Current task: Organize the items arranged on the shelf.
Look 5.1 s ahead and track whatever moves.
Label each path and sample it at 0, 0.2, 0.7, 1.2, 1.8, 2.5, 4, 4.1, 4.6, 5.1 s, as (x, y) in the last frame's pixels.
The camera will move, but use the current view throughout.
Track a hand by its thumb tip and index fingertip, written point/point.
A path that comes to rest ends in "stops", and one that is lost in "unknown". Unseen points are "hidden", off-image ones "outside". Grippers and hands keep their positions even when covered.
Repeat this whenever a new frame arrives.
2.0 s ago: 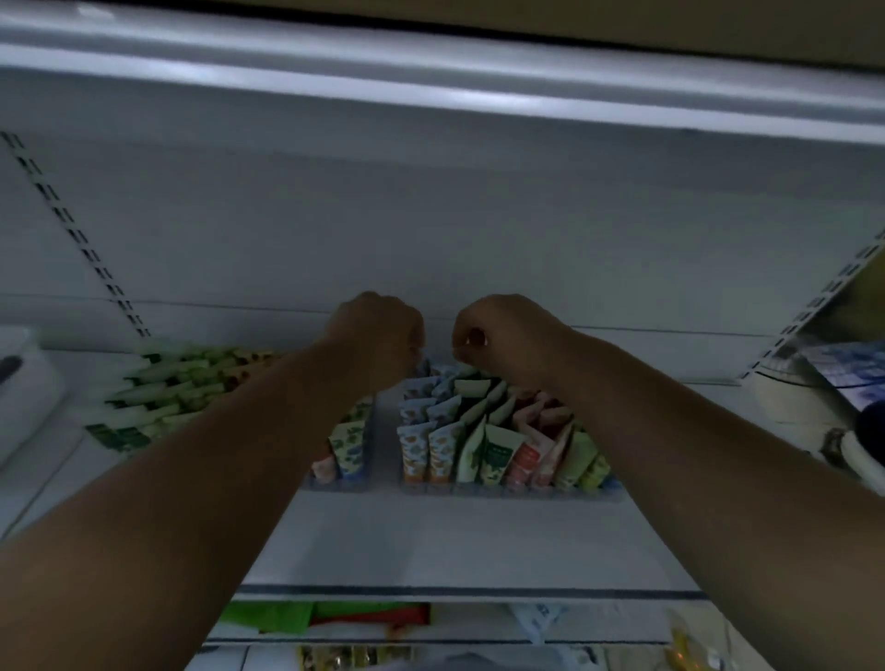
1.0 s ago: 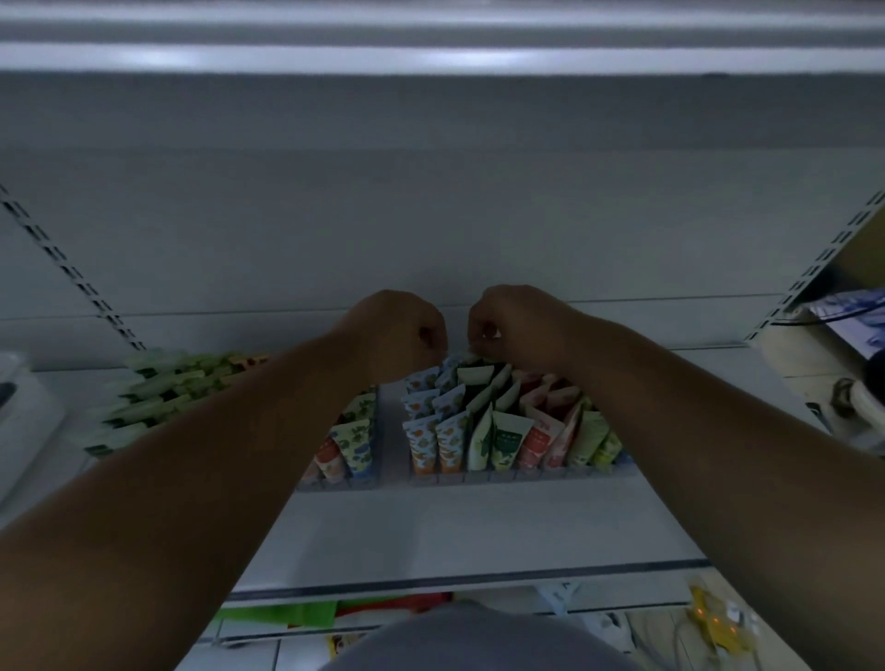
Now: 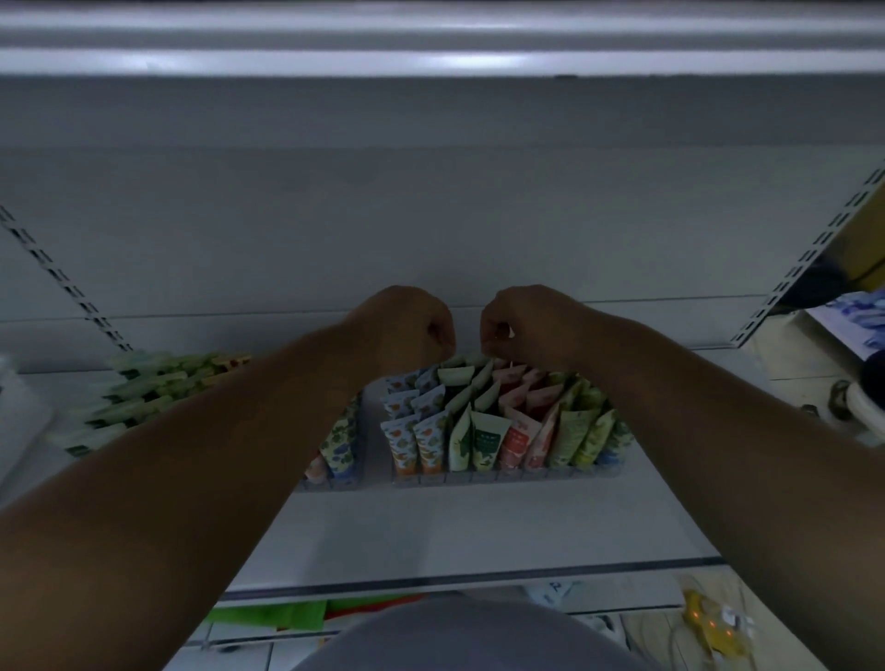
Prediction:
left hand: (448, 342)/(451, 340) (447, 339)/(452, 339) (473, 345)/(476, 342) (502, 343)/(503, 338) (503, 341)/(507, 337) (529, 343)/(524, 341) (573, 340)/(571, 339) (573, 338)/(571, 337) (507, 334)/(514, 326) (386, 354)/(390, 343)
right hand: (486, 343)/(487, 340) (485, 344)/(490, 346) (504, 346)/(511, 339) (537, 350)/(534, 346) (547, 327)/(545, 325) (552, 341)/(551, 341) (618, 343)/(615, 348) (617, 342)/(613, 350) (577, 331)/(578, 323) (439, 348)/(438, 346)

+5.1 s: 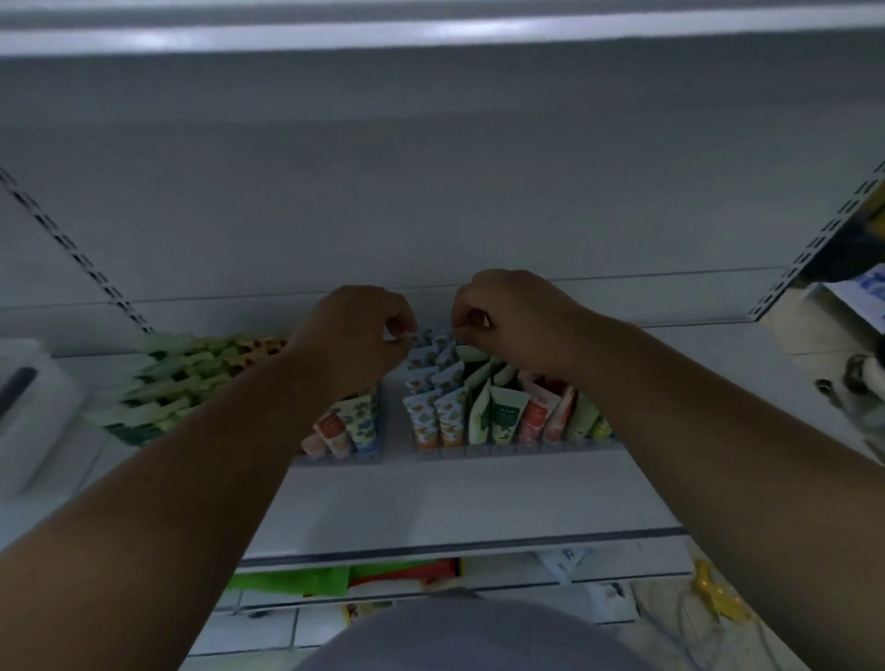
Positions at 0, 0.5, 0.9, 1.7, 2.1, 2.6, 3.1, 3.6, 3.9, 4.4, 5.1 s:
left hand: (405, 332)/(408, 322) (409, 340)/(418, 340) (411, 344)/(422, 344) (447, 330)/(450, 325) (468, 340)/(474, 338) (475, 333)/(477, 329) (492, 337)/(498, 335) (526, 331)/(532, 327) (527, 333)/(530, 332) (549, 329)/(556, 324) (573, 329)/(574, 323)
right hand: (458, 326)/(456, 324) (440, 347)/(451, 348) (447, 339)/(455, 341) (502, 328)/(494, 324) (502, 346)/(504, 341) (517, 325)/(516, 325) (526, 344)/(535, 341) (561, 341)/(556, 341) (552, 345)/(562, 343) (594, 333)/(586, 330) (619, 334)/(610, 329)

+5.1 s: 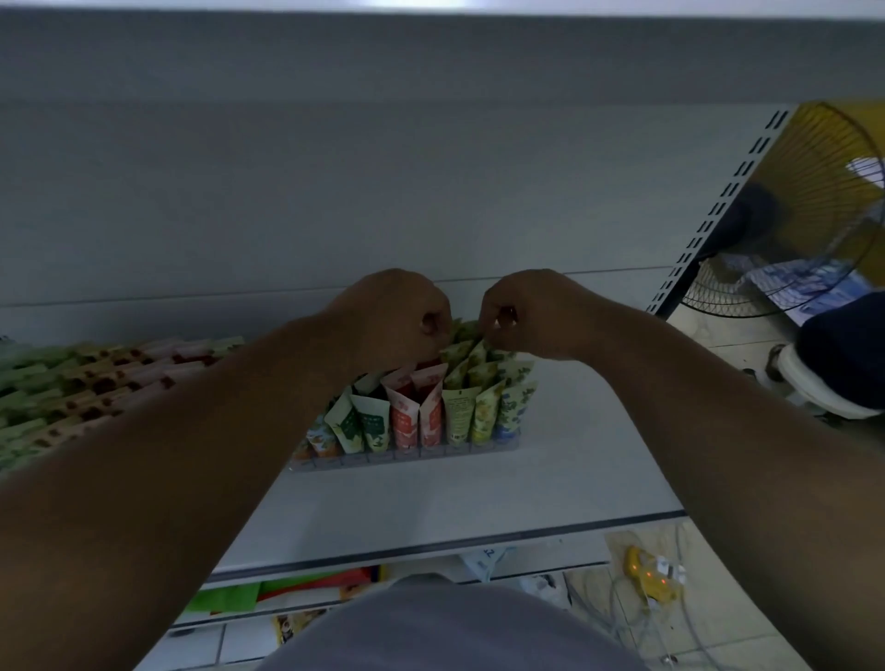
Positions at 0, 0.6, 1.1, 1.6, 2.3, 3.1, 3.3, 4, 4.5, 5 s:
left hand: (443, 331)/(447, 325) (446, 337)/(456, 336) (482, 339)/(486, 335) (442, 332)/(441, 322) (266, 370)/(277, 367) (287, 360)/(300, 361) (297, 361)/(300, 367) (341, 366)/(354, 355) (341, 360)/(353, 354) (369, 360)/(377, 357)
right hand: (490, 336)/(483, 330) (481, 336)/(487, 336) (518, 344)/(514, 343) (490, 333)/(486, 324) (310, 365)/(309, 363) (351, 371)/(344, 363) (348, 376)/(353, 375) (369, 380)/(369, 370) (378, 356)/(382, 353) (399, 373)/(420, 363)

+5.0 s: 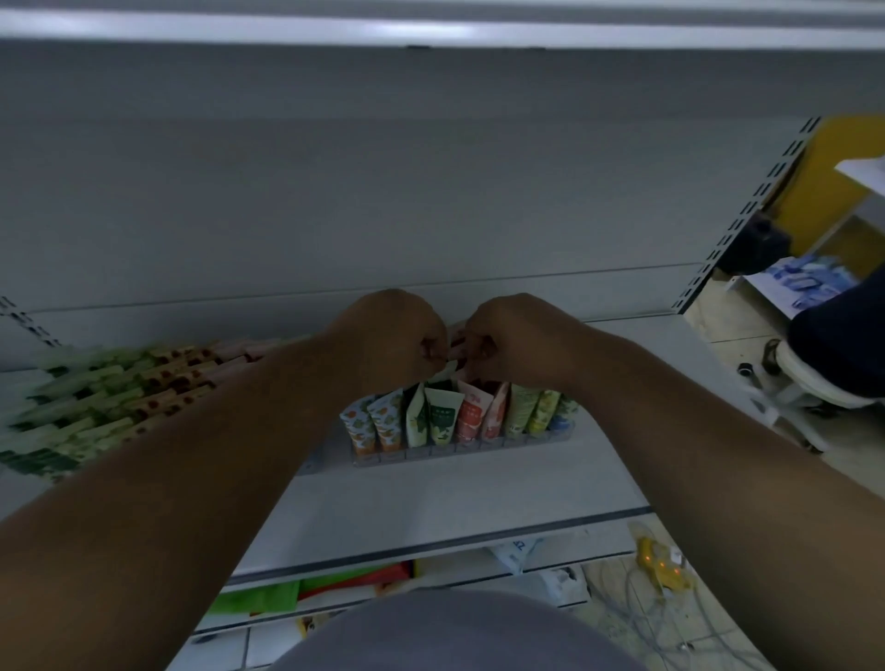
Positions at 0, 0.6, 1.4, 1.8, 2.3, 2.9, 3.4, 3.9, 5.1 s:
left hand: (439, 355)/(445, 352) (471, 363)/(469, 351) (489, 351)/(494, 340) (506, 353)/(497, 347) (505, 350)/(499, 341) (524, 345)/(511, 349) (553, 349)/(550, 341) (550, 353)/(553, 345) (339, 401)/(349, 391)
right hand: (467, 366)/(486, 357) (491, 369)/(507, 362) (535, 348)/(530, 345) (533, 362)/(542, 358) (532, 352)/(548, 355) (557, 358)/(573, 356) (581, 357)/(582, 349) (584, 355)/(584, 349) (379, 394)/(382, 390)

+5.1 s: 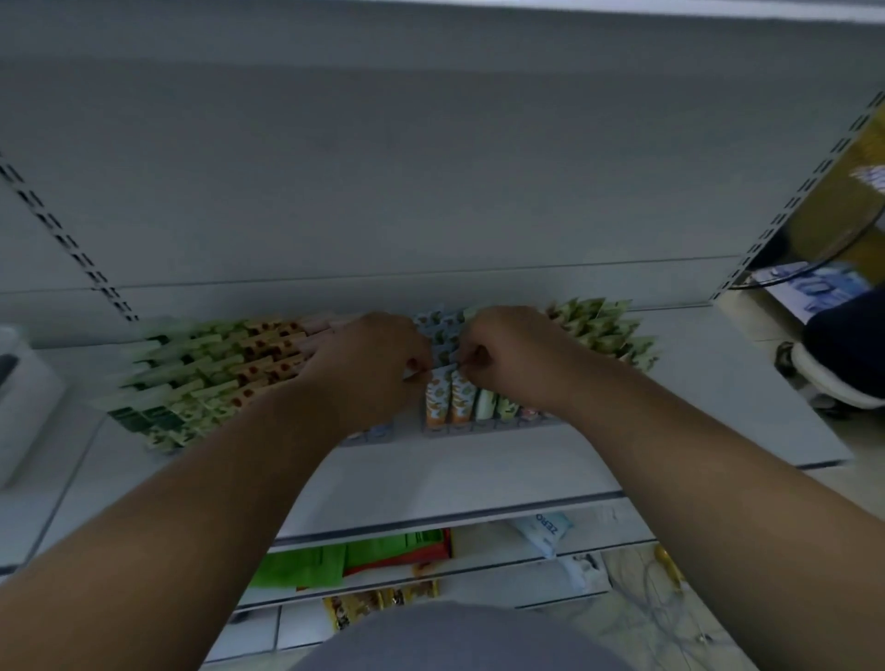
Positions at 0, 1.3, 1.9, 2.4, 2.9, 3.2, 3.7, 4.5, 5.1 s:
pink tube with red label: (534, 394) (534, 394) (534, 394) (534, 394) (534, 394) (534, 394) (534, 394) (551, 388) (584, 386)
left hand: (425, 370)/(431, 362) (430, 367)/(432, 369) (455, 356)/(452, 350) (468, 364)/(464, 371) (484, 377)/(478, 363) (478, 371)/(480, 366) (481, 367)/(485, 359) (515, 366)/(515, 362) (550, 370)/(543, 360)
right hand: (462, 364)/(463, 361) (467, 368)/(465, 366) (517, 349)/(504, 340) (492, 371)/(489, 349) (500, 375)/(505, 370) (531, 368)/(538, 373) (542, 363)/(542, 356) (561, 362)/(562, 367) (592, 357)/(599, 354)

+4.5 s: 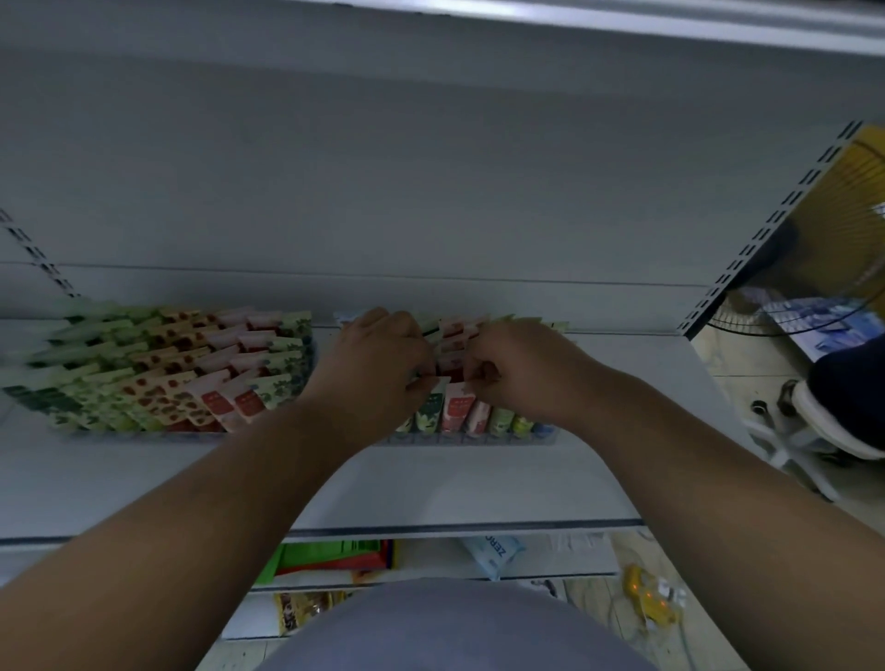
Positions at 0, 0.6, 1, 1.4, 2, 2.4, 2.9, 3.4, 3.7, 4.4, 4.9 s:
light green hand cream tube: (501, 421) (501, 421) (501, 421) (501, 421) (501, 421) (504, 409) (537, 355) (524, 400) (523, 398) (515, 413) (517, 414)
pink tube with red label: (477, 418) (482, 408) (481, 411) (485, 407) (499, 408) (499, 408) (499, 408) (499, 408) (499, 408) (499, 408) hidden
left hand: (425, 381)/(424, 377) (457, 389)/(456, 377) (455, 384)/(454, 376) (470, 382)/(469, 375) (497, 383)/(491, 371) (501, 385)/(493, 379) (528, 403)/(493, 362) (518, 427)/(510, 407) (491, 446)/(484, 426) (490, 452)/(487, 427) (492, 403)/(493, 385)
right hand: (474, 382)/(475, 387) (506, 380)/(515, 377) (486, 388)/(497, 388) (513, 388)/(509, 384) (532, 382)/(528, 380) (524, 386)/(519, 389) (558, 319)/(568, 330) (539, 384)/(541, 360) (533, 376)/(538, 372) (514, 392)/(525, 390) (542, 397)/(540, 372)

